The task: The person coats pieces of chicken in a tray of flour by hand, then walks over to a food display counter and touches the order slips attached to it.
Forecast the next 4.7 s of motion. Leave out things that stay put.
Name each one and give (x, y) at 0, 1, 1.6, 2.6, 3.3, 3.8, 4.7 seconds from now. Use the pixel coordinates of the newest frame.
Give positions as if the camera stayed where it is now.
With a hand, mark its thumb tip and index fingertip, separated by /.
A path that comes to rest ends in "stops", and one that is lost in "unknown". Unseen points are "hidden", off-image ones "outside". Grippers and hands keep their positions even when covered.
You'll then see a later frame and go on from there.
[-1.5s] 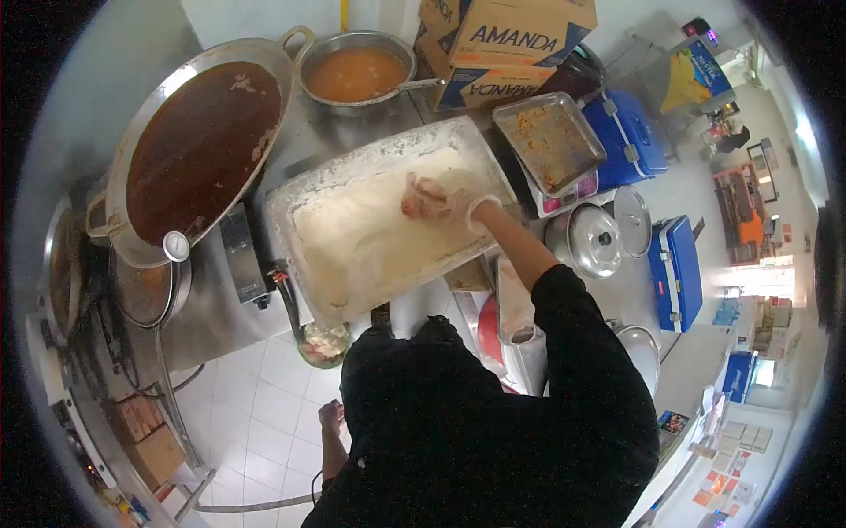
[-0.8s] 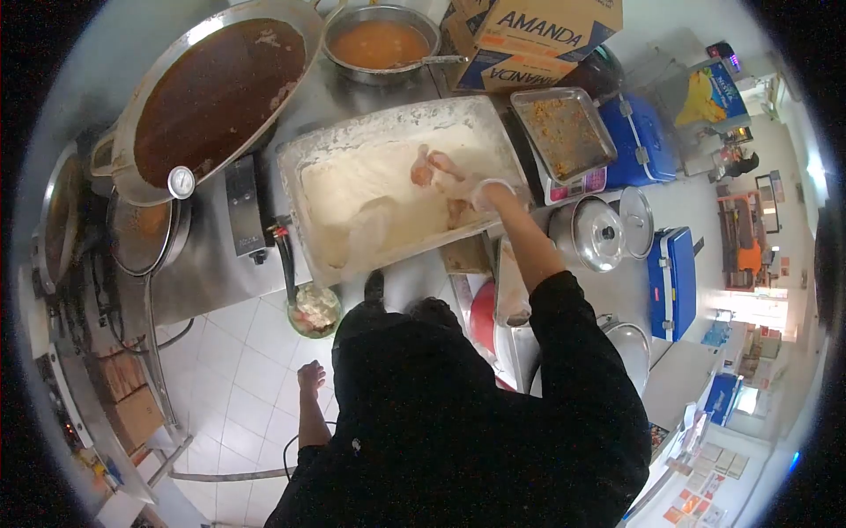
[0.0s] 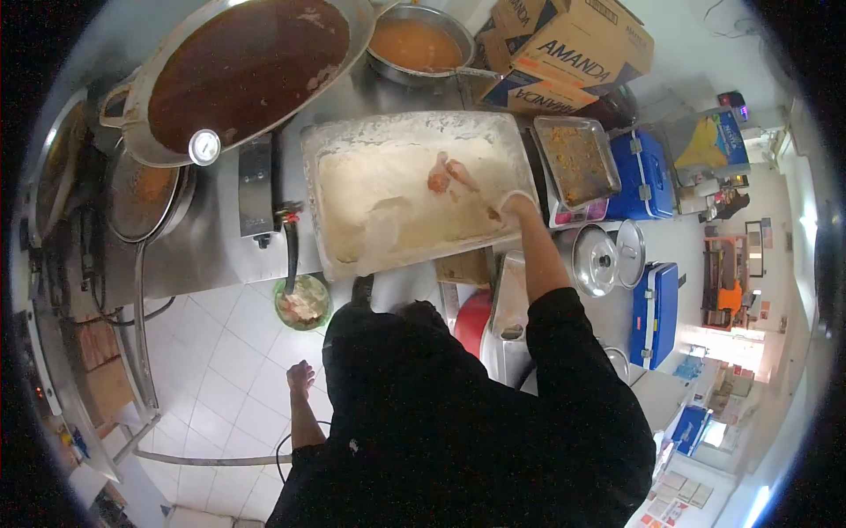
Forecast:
left hand: (305, 358)/(308, 362) (308, 289)/(313, 284) (323, 269)/(329, 271) stops
right hand: (486, 205)/(492, 210) (401, 176)/(400, 164) (339, 197)/(330, 178) (425, 194)/(430, 164) (440, 215)/(425, 190) (435, 170)/(431, 143) (461, 195)/(462, 186)

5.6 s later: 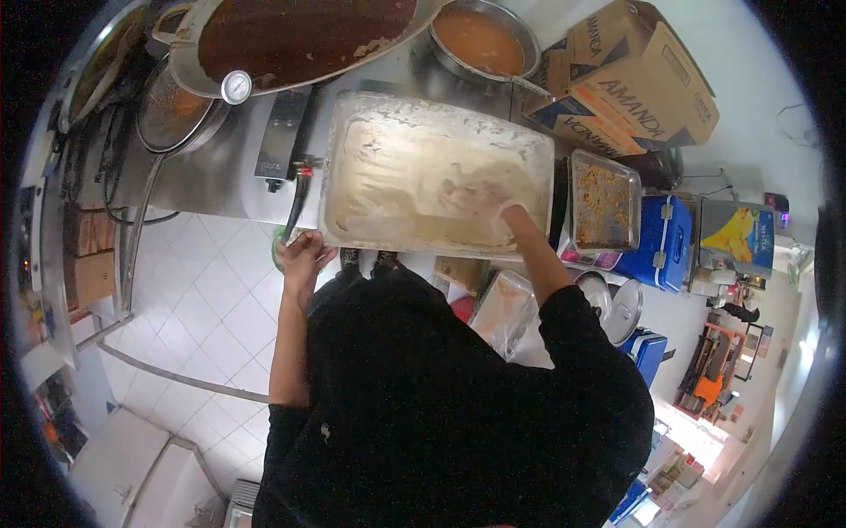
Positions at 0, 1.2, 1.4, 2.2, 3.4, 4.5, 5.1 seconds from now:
right hand: (456, 195)/(456, 179) (463, 193)/(461, 179) (463, 201)/(462, 177) (444, 194)/(450, 170) (446, 198)/(448, 182) (473, 197)/(483, 176) (413, 186)/(419, 171)

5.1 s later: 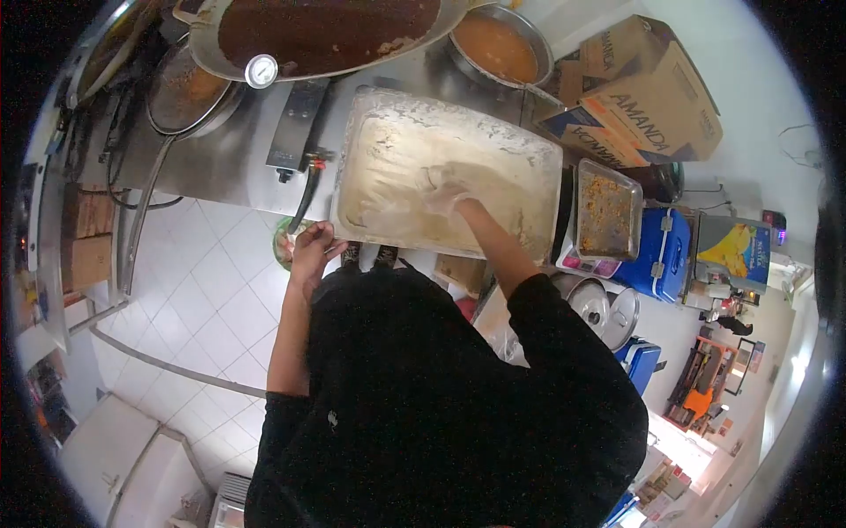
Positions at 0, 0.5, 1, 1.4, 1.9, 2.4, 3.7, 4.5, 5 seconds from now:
left hand: (330, 225)/(333, 222) (331, 225)/(333, 225) (310, 223)/(318, 226) (308, 294)/(306, 297) (345, 378)/(338, 373) (457, 463)/(455, 455) (627, 406)/(625, 402) (649, 368)/(646, 367) (693, 348)/(691, 346)
right hand: (423, 185)/(429, 171) (486, 174)/(495, 172) (513, 172)/(506, 166) (518, 426)/(499, 431) outside outside (636, 452)/(635, 452) (687, 401)/(686, 402) (700, 381)/(700, 381)

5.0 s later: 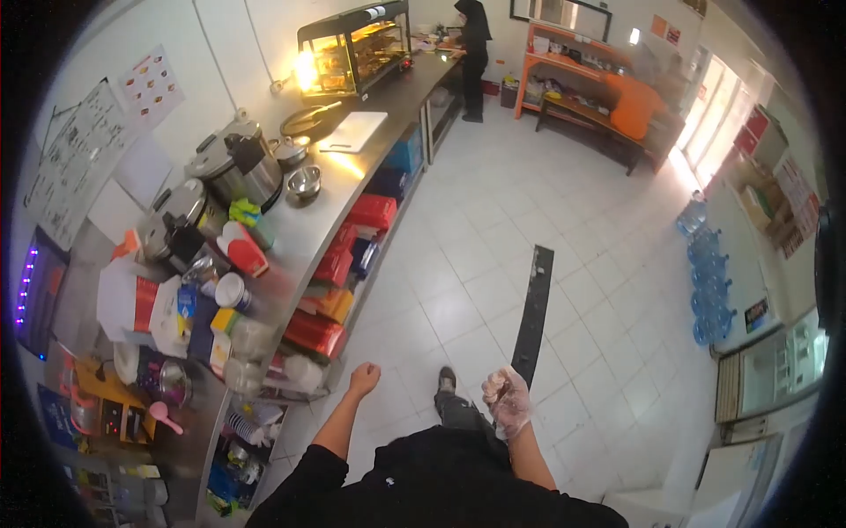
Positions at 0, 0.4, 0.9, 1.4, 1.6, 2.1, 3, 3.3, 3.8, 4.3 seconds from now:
left hand: (378, 368)/(376, 372) (381, 376)/(379, 385) (410, 166)/(406, 174) (416, 95)/(412, 94) (396, 54)/(392, 54) (370, 22)/(365, 22) (370, 23)/(369, 25) (368, 23)/(368, 25) (368, 21)/(366, 22) (379, 17)/(372, 17)
right hand: (509, 366)/(507, 377) (489, 186)/(489, 195) (478, 109)/(477, 112) (467, 74)/(467, 76) (454, 61)/(454, 62) (430, 54)/(428, 55) (417, 51)/(417, 51) stops

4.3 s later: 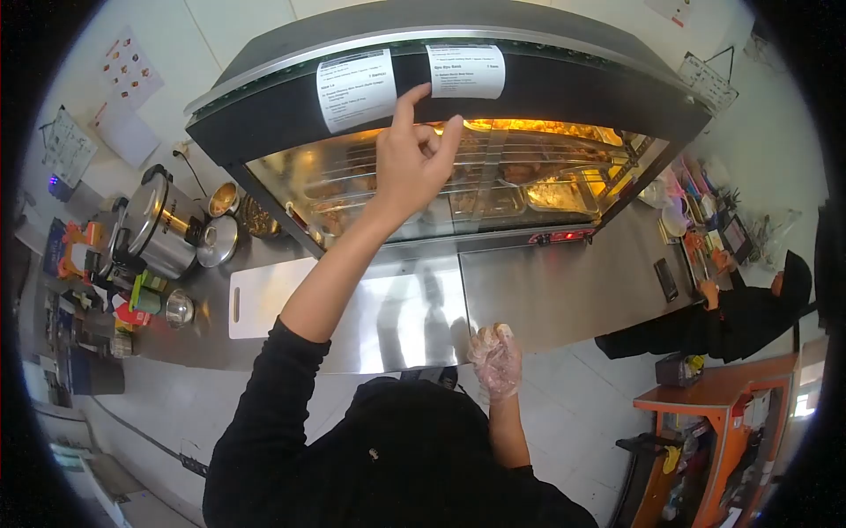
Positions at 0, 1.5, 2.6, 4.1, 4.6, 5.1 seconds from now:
left hand: (457, 122)/(436, 99) (441, 105)/(438, 107) (435, 104)/(437, 107) (339, 123)/(332, 119) (331, 127)/(337, 131) (333, 126)/(336, 126)
right hand: (504, 326)/(498, 336) (512, 320)/(507, 330) (513, 322)/(508, 323) (490, 309)/(483, 313) (479, 307)/(473, 309) (480, 307)/(473, 312)

